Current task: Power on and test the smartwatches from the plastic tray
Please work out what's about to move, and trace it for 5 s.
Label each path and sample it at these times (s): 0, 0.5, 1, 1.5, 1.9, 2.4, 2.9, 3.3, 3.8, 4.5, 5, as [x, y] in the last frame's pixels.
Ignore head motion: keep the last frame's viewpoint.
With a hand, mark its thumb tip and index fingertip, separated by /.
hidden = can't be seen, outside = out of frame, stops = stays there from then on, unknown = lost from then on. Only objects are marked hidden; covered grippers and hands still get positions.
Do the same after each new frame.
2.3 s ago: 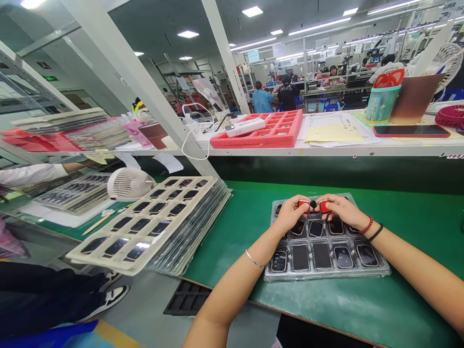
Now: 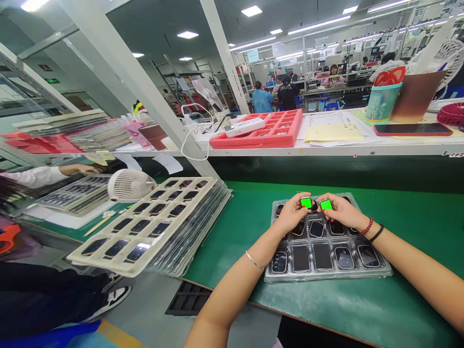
smartwatch with rose-gold case: [306, 203] [306, 204] [303, 203] [303, 201] [294, 191] [300, 197] [306, 203] stops
smartwatch with rose-gold case: [326, 206] [324, 206] [322, 205] [323, 202] [334, 189] [331, 196] [328, 202] stops
left hand: [309, 210]/[312, 196] [309, 212]/[312, 197] [308, 208]/[310, 198] [310, 212]/[307, 191] [286, 187]/[302, 191] [301, 194]/[305, 192] [309, 210]/[310, 195] stops
right hand: [324, 213]/[317, 202] [326, 211]/[316, 201] [326, 216]/[313, 202] [325, 214]/[317, 193] [339, 184]/[325, 193] [332, 194]/[324, 192] [323, 209]/[320, 199] [323, 210]/[319, 200] stops

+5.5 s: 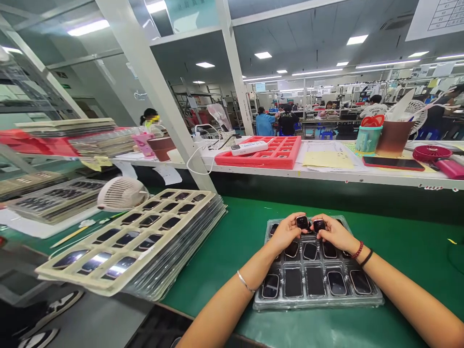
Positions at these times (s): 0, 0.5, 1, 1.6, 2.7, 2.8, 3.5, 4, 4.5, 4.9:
smartwatch with rose-gold case: [302, 222] [302, 225] [302, 225] [302, 227] [304, 226] [304, 227] [191, 189] [275, 214] [300, 218] [302, 223]
left hand: [302, 232]/[305, 216] [303, 234]/[307, 218] [306, 228]/[307, 219] [306, 227]/[308, 224] [306, 233]/[308, 221] [306, 233]/[308, 221] [189, 191]/[186, 180] [276, 215]/[276, 206] [302, 222]/[302, 213] [304, 229]/[306, 217]

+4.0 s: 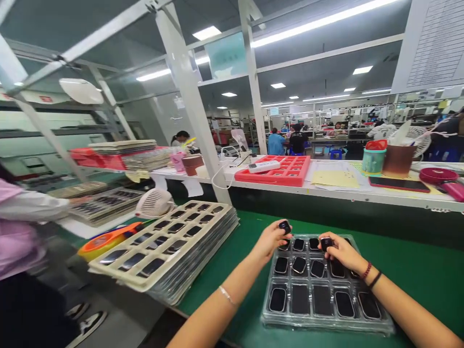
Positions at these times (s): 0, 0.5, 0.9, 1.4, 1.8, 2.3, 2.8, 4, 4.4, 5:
smartwatch with rose-gold case: [285, 227] [308, 234] [310, 238] [310, 239] [310, 239] [342, 313] [349, 316] [309, 238] [310, 242] [311, 237]
left hand: [287, 229]/[287, 220] [310, 237]/[311, 229] [312, 244]/[315, 233] [310, 246]/[316, 234] [310, 247]/[314, 231] [321, 338]/[352, 303] [332, 324]/[352, 294] [314, 245]/[312, 233] [314, 242]/[315, 236] unknown
right hand: [328, 251]/[320, 240] [328, 244]/[322, 233] [326, 247]/[321, 237] [328, 250]/[322, 242] [329, 251]/[322, 241] [326, 249]/[321, 240] [329, 233]/[321, 231] [328, 239]/[320, 228] [326, 242]/[319, 235] unknown

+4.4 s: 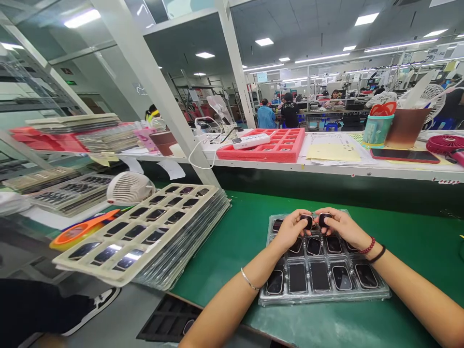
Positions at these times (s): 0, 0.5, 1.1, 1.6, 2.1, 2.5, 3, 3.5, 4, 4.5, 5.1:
smartwatch with rose-gold case: [325, 220] [329, 217] [335, 211] [323, 221] [321, 219] [321, 219] [319, 223] [320, 223] [321, 219] [324, 228] [329, 280]

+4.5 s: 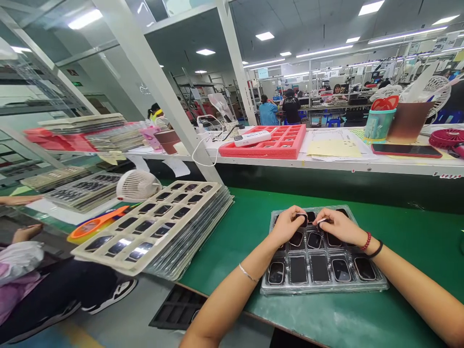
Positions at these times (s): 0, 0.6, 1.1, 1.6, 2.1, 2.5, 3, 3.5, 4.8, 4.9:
smartwatch with rose-gold case: [302, 218] hidden hidden hidden hidden [301, 280] stops
smartwatch with rose-gold case: [322, 222] [327, 272] stops
smartwatch with silver case: [341, 270] [341, 270] [346, 273] [320, 210] [315, 212] [320, 217] [322, 218] [322, 216] [320, 221] [321, 222]
smartwatch with metallic case: [365, 268] [365, 268] [367, 273] [334, 210] [333, 214] [339, 222] [335, 219] [336, 218] [339, 223] [338, 224]
left hand: [305, 220]/[307, 217] [319, 263]/[318, 261] [348, 272]/[348, 270] [327, 210]/[322, 205] [325, 214]/[319, 207] [322, 216]/[326, 210] [324, 215]/[323, 203] [320, 224]/[325, 209] [324, 222]/[326, 218] [324, 223]/[327, 218]
right hand: [320, 226]/[316, 225] [350, 243]/[355, 251] [365, 286]/[366, 273] [326, 210]/[330, 208] [329, 218]/[328, 211] [336, 216]/[334, 216] [339, 218]/[332, 210] [337, 223]/[332, 210] [335, 222]/[332, 218] [335, 223]/[332, 219]

